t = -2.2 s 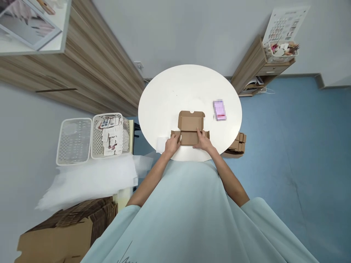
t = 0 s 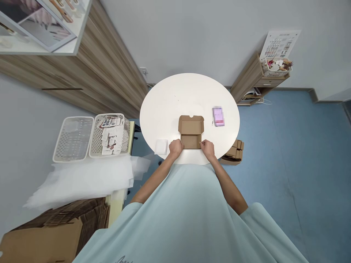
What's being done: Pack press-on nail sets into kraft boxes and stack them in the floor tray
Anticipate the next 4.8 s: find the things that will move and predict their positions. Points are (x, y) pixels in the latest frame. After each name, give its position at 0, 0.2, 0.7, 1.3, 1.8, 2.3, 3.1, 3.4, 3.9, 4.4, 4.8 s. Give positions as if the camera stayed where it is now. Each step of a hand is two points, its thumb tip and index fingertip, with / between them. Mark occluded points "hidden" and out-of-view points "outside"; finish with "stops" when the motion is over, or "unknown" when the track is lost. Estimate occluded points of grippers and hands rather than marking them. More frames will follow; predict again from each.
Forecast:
white foam-wrapped packet: (161, 147) (161, 147) (164, 144) (170, 143) (191, 143) (191, 142) (191, 140) (191, 140) hidden hidden hidden
left hand: (180, 144)/(180, 145) (181, 145)/(181, 146) (170, 145)/(167, 144) (167, 144)/(164, 142) (188, 142)/(185, 135) (188, 143)/(188, 142) unknown
right hand: (201, 142)/(200, 144) (203, 143)/(202, 144) (202, 142)/(204, 143) (200, 143)/(200, 144) (195, 141)/(197, 134) (196, 142)/(194, 140) (198, 127)/(202, 122) (198, 125)/(202, 119) (201, 138)/(200, 129) (200, 149)/(200, 144) (201, 149)/(199, 148)

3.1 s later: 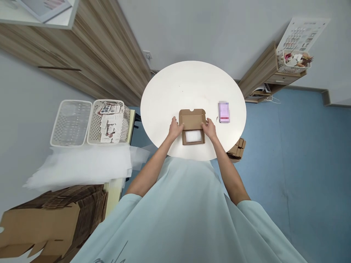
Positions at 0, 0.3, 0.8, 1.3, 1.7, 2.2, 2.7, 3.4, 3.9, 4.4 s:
kraft box with white label: (193, 129) (192, 127) (193, 130) (193, 134) (193, 135) (192, 133) (193, 142) (193, 142) (193, 142) (194, 152)
right hand: (202, 122)/(205, 117) (202, 120)/(206, 113) (203, 134)/(203, 125) (202, 145)/(201, 140) (203, 145)/(200, 144) (202, 143)/(202, 138) (205, 142)/(204, 141) (205, 140)/(204, 137) (205, 140)/(204, 136) (205, 157)/(204, 152)

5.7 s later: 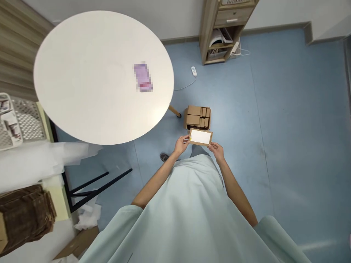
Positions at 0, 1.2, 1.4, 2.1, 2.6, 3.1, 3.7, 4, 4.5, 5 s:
kraft box with white label: (200, 137) (207, 120) (205, 120) stops
left hand: (191, 139)/(190, 135) (201, 125)/(200, 123) (199, 125)/(199, 123) (197, 128)/(198, 126) (200, 128)/(199, 126) (176, 139)/(175, 134) (99, 182)/(105, 169) (62, 186)/(72, 173) outside outside
right hand: (208, 144)/(210, 144) (212, 123)/(214, 124) (210, 123)/(211, 124) (212, 126)/(213, 127) (212, 125)/(210, 126) (191, 129)/(191, 128) (107, 161)/(117, 155) (61, 166)/(76, 160) outside outside

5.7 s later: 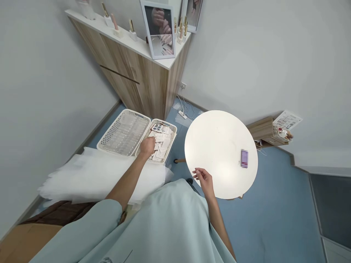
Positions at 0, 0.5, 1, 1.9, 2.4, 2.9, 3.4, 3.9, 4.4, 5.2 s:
press-on nail card: hidden (190, 158) (224, 171) (225, 170) (223, 172) (226, 175) (226, 177) (226, 177) (224, 173) (226, 173)
left hand: (155, 140)/(155, 141) (192, 154)/(189, 154) (226, 168)/(223, 164) (228, 171)/(221, 161) (223, 170)/(217, 165) (223, 171)/(216, 174) (226, 173)/(220, 173) (228, 173)/(225, 167) (229, 172)/(221, 163) (228, 171)/(220, 167)
right hand: (197, 170)/(195, 170) (206, 169)/(203, 168) (231, 174)/(225, 176) (228, 177)/(224, 178) (229, 176)/(226, 177) (235, 174)/(231, 176) (234, 182)/(230, 181) (231, 184)/(227, 181) (227, 179)/(225, 180) (231, 177)/(228, 180)

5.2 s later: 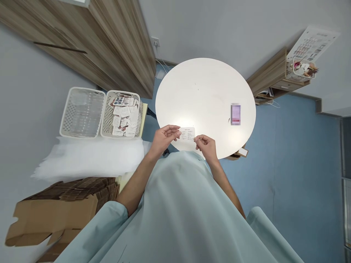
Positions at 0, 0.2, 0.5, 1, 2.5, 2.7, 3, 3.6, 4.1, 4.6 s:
press-on nail card: (187, 134) (187, 134) (187, 135) (186, 142) (154, 132) (150, 134) (152, 136) (156, 137) (167, 133) hidden
clear plastic hinged case: hidden hidden hidden hidden hidden hidden hidden (80, 107) (157, 125) (192, 131)
left hand: (183, 132)/(180, 129) (184, 131)/(180, 129) (192, 137)/(186, 126) (180, 138)/(189, 141) (86, 113)/(77, 107) (88, 106)/(75, 98) (88, 100)/(82, 95) (85, 110)/(85, 105) (148, 127)/(150, 121) (190, 134)/(185, 125)
right hand: (194, 138)/(195, 142) (193, 138)/(194, 141) (188, 141)/(189, 145) (181, 149)/(184, 128) (145, 134)/(148, 121) (141, 136)/(145, 123) (144, 138)/(149, 128) (145, 137)/(150, 129) (163, 138)/(166, 115) (190, 140)/(193, 124)

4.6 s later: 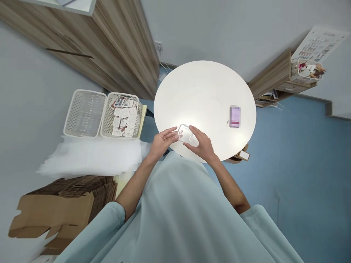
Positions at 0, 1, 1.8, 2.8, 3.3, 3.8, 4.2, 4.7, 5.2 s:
press-on nail card: hidden hidden hidden (176, 135) (175, 129) (176, 142) (177, 143) (179, 144) (177, 138)
clear plastic hinged case: (185, 134) (178, 145) (164, 139) (147, 140) (166, 135) (176, 136) (178, 136) stops
left hand: (181, 137)/(179, 128) (176, 148)/(177, 134) (157, 144)/(158, 128) (141, 145)/(139, 132) (161, 139)/(160, 125) (171, 140)/(170, 126) (173, 140)/(173, 128) (174, 140)/(175, 131) (171, 136)/(174, 130)
right hand: (183, 143)/(186, 126) (181, 149)/(179, 142) (170, 128)/(170, 132) (177, 136)/(179, 134) (178, 133)/(181, 128) (179, 142)/(179, 137) (185, 134)/(185, 133) (191, 126)/(187, 129) (183, 146)/(184, 141)

